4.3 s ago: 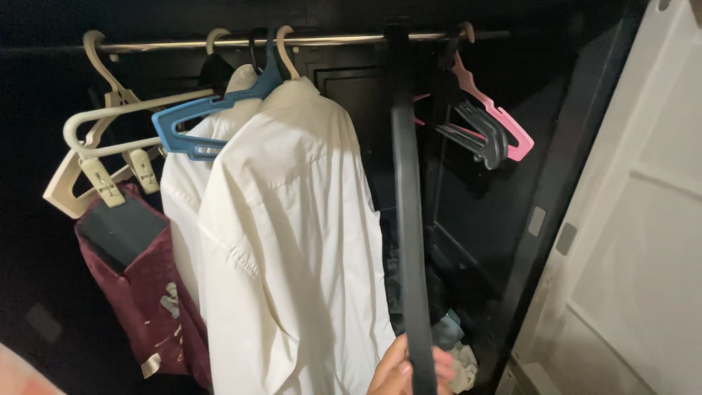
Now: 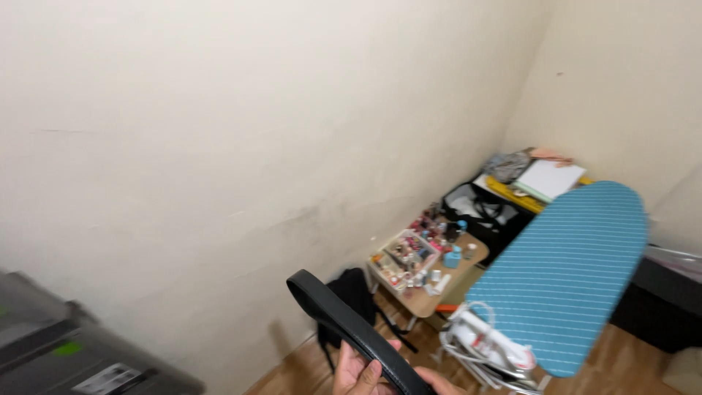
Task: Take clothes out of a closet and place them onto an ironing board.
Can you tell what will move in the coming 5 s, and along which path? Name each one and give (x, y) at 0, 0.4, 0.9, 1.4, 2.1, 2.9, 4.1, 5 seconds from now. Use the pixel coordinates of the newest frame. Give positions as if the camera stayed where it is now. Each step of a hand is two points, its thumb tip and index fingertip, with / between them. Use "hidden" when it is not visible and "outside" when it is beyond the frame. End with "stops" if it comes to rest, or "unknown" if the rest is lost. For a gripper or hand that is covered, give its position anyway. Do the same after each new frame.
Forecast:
black leather belt: (353, 327) (472, 309) (510, 266) (541, 236) (570, 259) (535, 315) (535, 313) (529, 311)
left hand: (378, 361)/(365, 322) (500, 346)/(469, 308) (524, 296)/(516, 275) (555, 275)/(553, 261) (517, 266)/(528, 246) (475, 290)/(480, 286) (485, 292)/(491, 287) (487, 303)/(490, 283)

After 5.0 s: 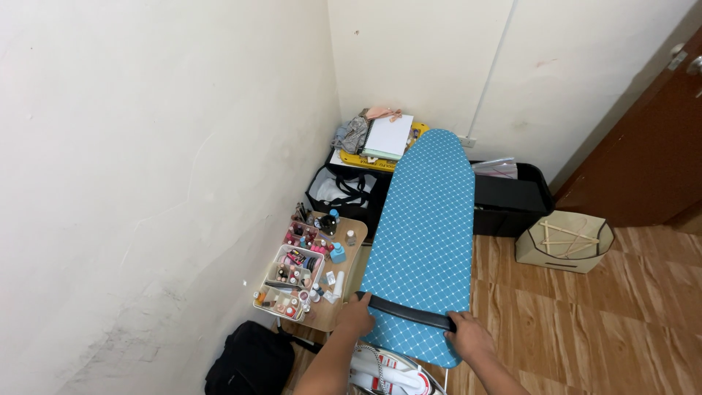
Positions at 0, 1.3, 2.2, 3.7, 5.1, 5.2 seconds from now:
black leather belt: (408, 314) (406, 312) (382, 316) hidden hidden hidden
left hand: (372, 319)/(368, 292) (373, 325)/(371, 292) (362, 327)/(344, 293) unknown
right hand: (446, 334)/(449, 311) (441, 341)/(443, 309) (416, 300)/(402, 277) outside unknown

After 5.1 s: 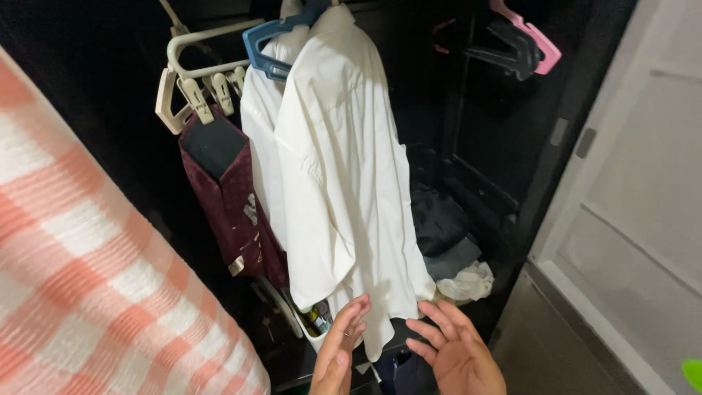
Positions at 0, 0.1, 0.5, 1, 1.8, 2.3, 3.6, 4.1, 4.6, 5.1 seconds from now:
white shirt on a cream hanger: (346, 176) (346, 176) (346, 176) (346, 176) (375, 185) (405, 182) (369, 176) (368, 174) (371, 176) (390, 168)
left hand: (343, 348)/(359, 304) (347, 338)/(360, 296) (379, 330)/(379, 287) (384, 313)/(360, 282) (419, 303)/(418, 285) (405, 275)/(402, 258) (393, 243)/(394, 232) (393, 239)/(393, 227) (397, 240)/(395, 226) (406, 245)/(406, 233)
right hand: (469, 328)/(440, 301) (467, 316)/(439, 292) (467, 297)/(443, 272) (448, 288)/(425, 267) (405, 272)/(401, 248) (478, 222)/(469, 216) (393, 234)/(391, 221) (392, 231)/(389, 222) (392, 229)/(388, 216) (427, 189)/(425, 181)

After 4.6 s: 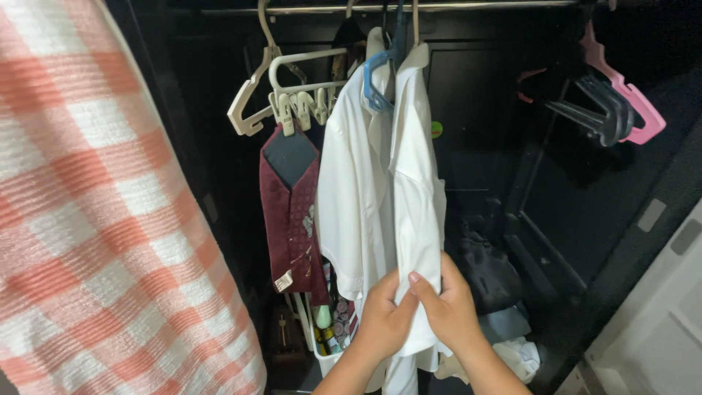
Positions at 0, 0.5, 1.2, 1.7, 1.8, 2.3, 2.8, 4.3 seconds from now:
white shirt on a cream hanger: (418, 214) (442, 210) (448, 222) (438, 217) (434, 214) (423, 209) (441, 210) (412, 212)
left hand: (416, 288)/(420, 273) (426, 297)/(430, 283) (371, 274)/(352, 245) (420, 249)/(407, 213) (425, 232)/(415, 194) (420, 212)/(415, 177) (414, 224)/(419, 211) (406, 259)/(412, 246)
right hand: (414, 275)/(416, 260) (468, 243)/(470, 234) (483, 244)/(487, 233) (445, 245)/(456, 219) (433, 239)/(446, 206) (425, 210)/(422, 168) (461, 198)/(454, 190) (413, 151)/(406, 140)

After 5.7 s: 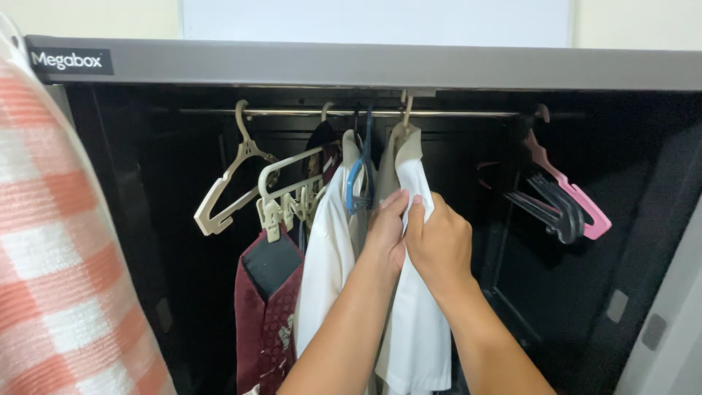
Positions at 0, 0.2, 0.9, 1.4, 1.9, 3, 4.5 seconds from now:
white shirt on a cream hanger: (417, 280) (420, 283) (467, 382) outside outside hidden hidden
left hand: (403, 192)/(410, 188) (408, 195)/(413, 191) (448, 334)/(460, 309) outside outside/(430, 380) unknown
right hand: (417, 199)/(418, 205) (422, 204)/(423, 211) outside/(520, 387) outside outside unknown

